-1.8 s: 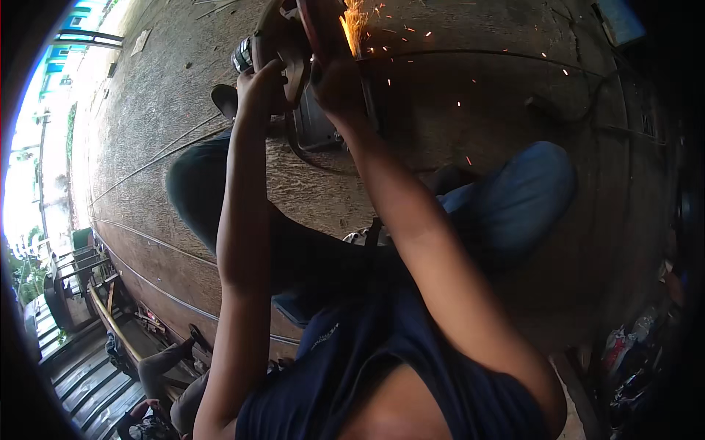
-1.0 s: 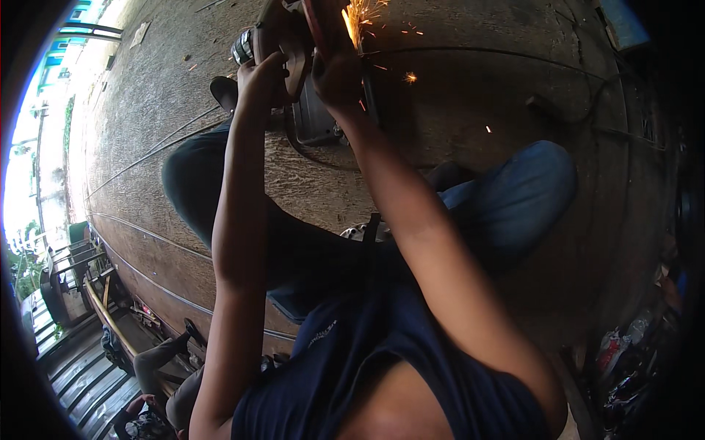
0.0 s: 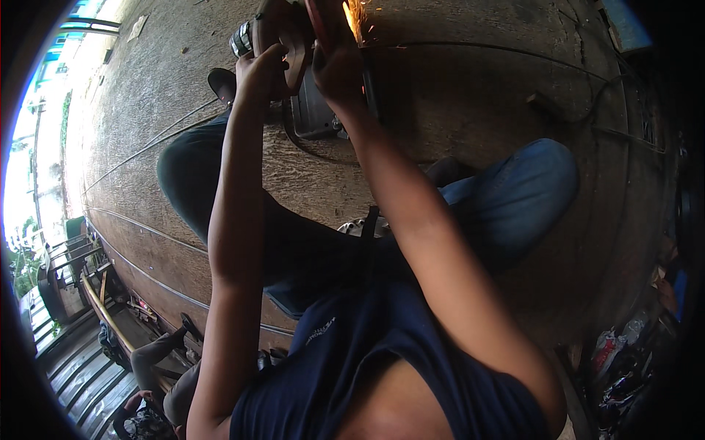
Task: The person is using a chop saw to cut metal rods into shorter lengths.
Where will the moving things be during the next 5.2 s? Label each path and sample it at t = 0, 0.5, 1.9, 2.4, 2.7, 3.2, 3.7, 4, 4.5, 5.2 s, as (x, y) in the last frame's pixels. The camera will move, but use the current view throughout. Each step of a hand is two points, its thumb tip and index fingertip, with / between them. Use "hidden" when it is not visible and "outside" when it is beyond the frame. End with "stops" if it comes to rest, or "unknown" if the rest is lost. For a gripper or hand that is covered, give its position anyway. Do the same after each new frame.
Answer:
right hand: (315, 48)/(338, 23) (314, 50)/(336, 23) (317, 49)/(338, 24) (318, 47)/(346, 18) (320, 47)/(350, 18) (317, 47)/(342, 29) (316, 46)/(346, 25) (315, 54)/(336, 55) (317, 45)/(338, 24) (319, 51)/(339, 26)

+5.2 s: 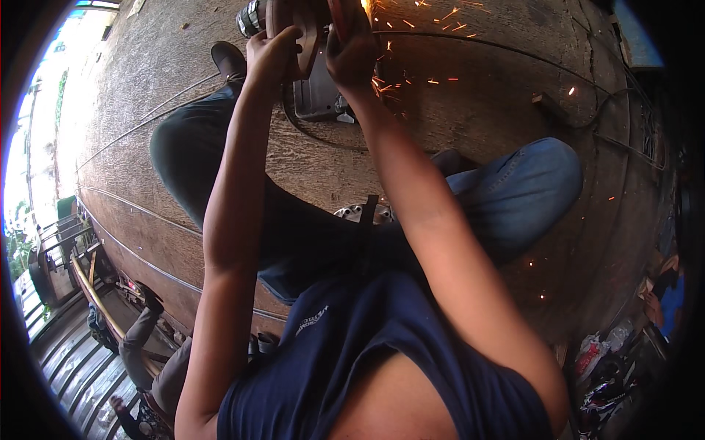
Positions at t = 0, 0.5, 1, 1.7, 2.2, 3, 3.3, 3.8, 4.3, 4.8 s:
red chop saw: (324, 31) (326, 38) (320, 20) (337, 12) (339, 5) (334, 13) stops
dark metal rod: (513, 47) (513, 47) (513, 47) (496, 46) stops
left hand: (297, 30)/(294, 35) (303, 41)/(299, 44) (281, 7)/(278, 8) outside outside (266, 5)/outside stops
right hand: (332, 30)/(357, 6) (336, 39)/(355, 16) (321, 5)/outside (432, 34)/(433, 30) stops

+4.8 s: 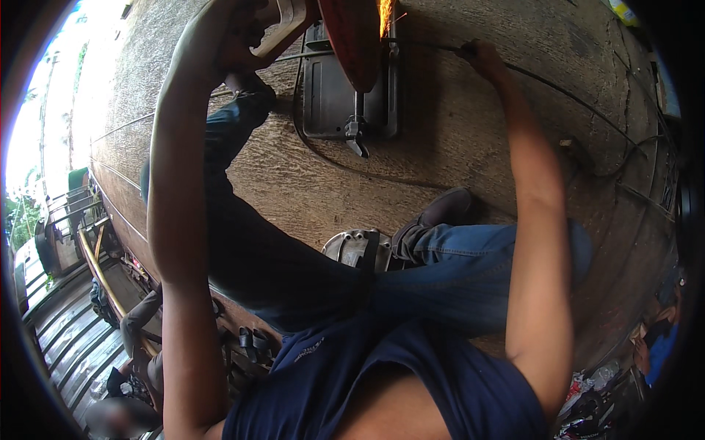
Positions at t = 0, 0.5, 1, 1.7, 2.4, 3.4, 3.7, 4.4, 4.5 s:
red chop saw: (343, 42) (342, 43) (342, 42) (342, 42) (342, 43) (342, 43) (343, 43) (339, 31) (338, 25)
dark metal rod: (529, 74) (528, 74) (528, 74) (526, 72) (525, 70) (526, 71) (527, 72) (562, 79) (581, 79)
left hand: (253, 31)/(262, 6) (252, 31)/(262, 6) (252, 31)/(262, 5) (257, 24)/outside (270, 44)/(282, 5) (241, 41)/(252, 4) (259, 33)/(269, 3) outside outside
right hand: (457, 52)/(461, 49) (457, 52)/(460, 50) (457, 53)/(460, 50) (457, 50)/(459, 48) (456, 47)/(458, 45) (455, 43)/(457, 40) (455, 43)/(457, 40) (489, 34)/(491, 34) (512, 27)/(515, 27)

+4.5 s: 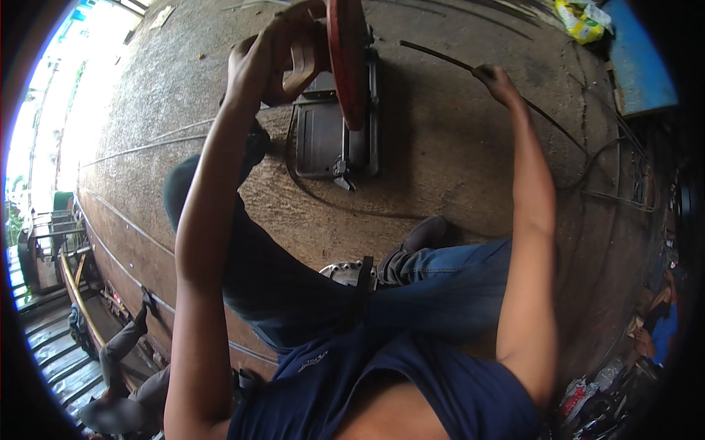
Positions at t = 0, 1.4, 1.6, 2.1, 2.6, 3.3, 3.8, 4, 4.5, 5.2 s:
dark metal rod: (529, 103) (598, 145) (578, 100) (513, 12) (415, 11) (381, 30) (404, 37) (399, 36) (396, 37) (382, 20)
left hand: (272, 24)/(273, 37) (515, 25)/(516, 23) (518, 18)/(517, 17) outside (167, 27)/(171, 15) (176, 63)/(172, 48) (179, 65)/(171, 54) (166, 67)/(168, 54) (174, 65)/(168, 52) (154, 68)/(156, 62)
right hand: (471, 71)/(474, 70) (552, 68)/(553, 54) (620, 136)/(620, 138) (607, 137)/(602, 124) (623, 138)/(619, 129) (615, 126)/(605, 123) (609, 118)/(599, 121) (607, 118)/(597, 124) (606, 117)/(597, 122) (610, 110)/(600, 107)

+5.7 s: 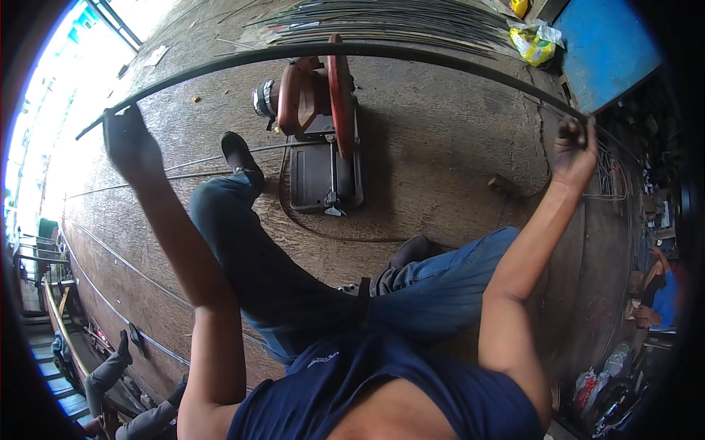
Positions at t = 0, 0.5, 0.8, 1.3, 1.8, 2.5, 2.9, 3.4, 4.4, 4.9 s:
left hand: (133, 109)/(126, 106) outside (263, 64)/(264, 63) (276, 88)/(275, 86) (292, 90)/(286, 93) (306, 91)/(295, 100) (305, 88)/(297, 95) (306, 83)/(296, 83) (305, 85)/(297, 88) (303, 89)/(297, 91)
right hand: (592, 122)/(584, 112) (566, 19)/(552, 9) (516, 102)/(508, 97) (525, 108)/(520, 104) (432, 139)/(427, 149) (342, 212)/(335, 215) (348, 207)/(341, 208) (353, 206)/(349, 204) (350, 216)/(347, 215) (351, 218)/(348, 222)

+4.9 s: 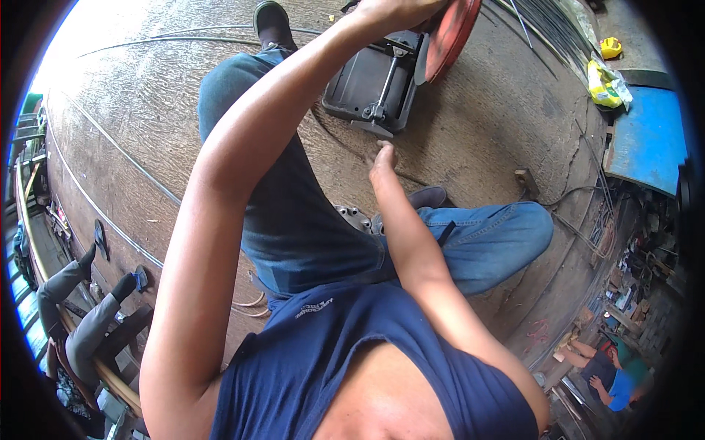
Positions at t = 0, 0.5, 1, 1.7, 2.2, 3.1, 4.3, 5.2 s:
red chop saw: (408, 42) (408, 37) (409, 26) stops
gray metal rod: (233, 26) (233, 26) (233, 26) (269, 30) (259, 28) (263, 47) (363, 62) (517, 85)
left hand: outside outside outside (300, 32)/(303, 35) (272, 25)/(274, 27) (331, 66)/(333, 69) (297, 45)/(308, 48) (229, 0)/outside
right hand: (380, 139)/(373, 142) (393, 134)/(384, 138) (405, 137)/(396, 140) (405, 140)/(391, 141) (401, 142)/(386, 142) (370, 120)/(364, 122) (566, 178)/(560, 171) (606, 178)/(599, 175)

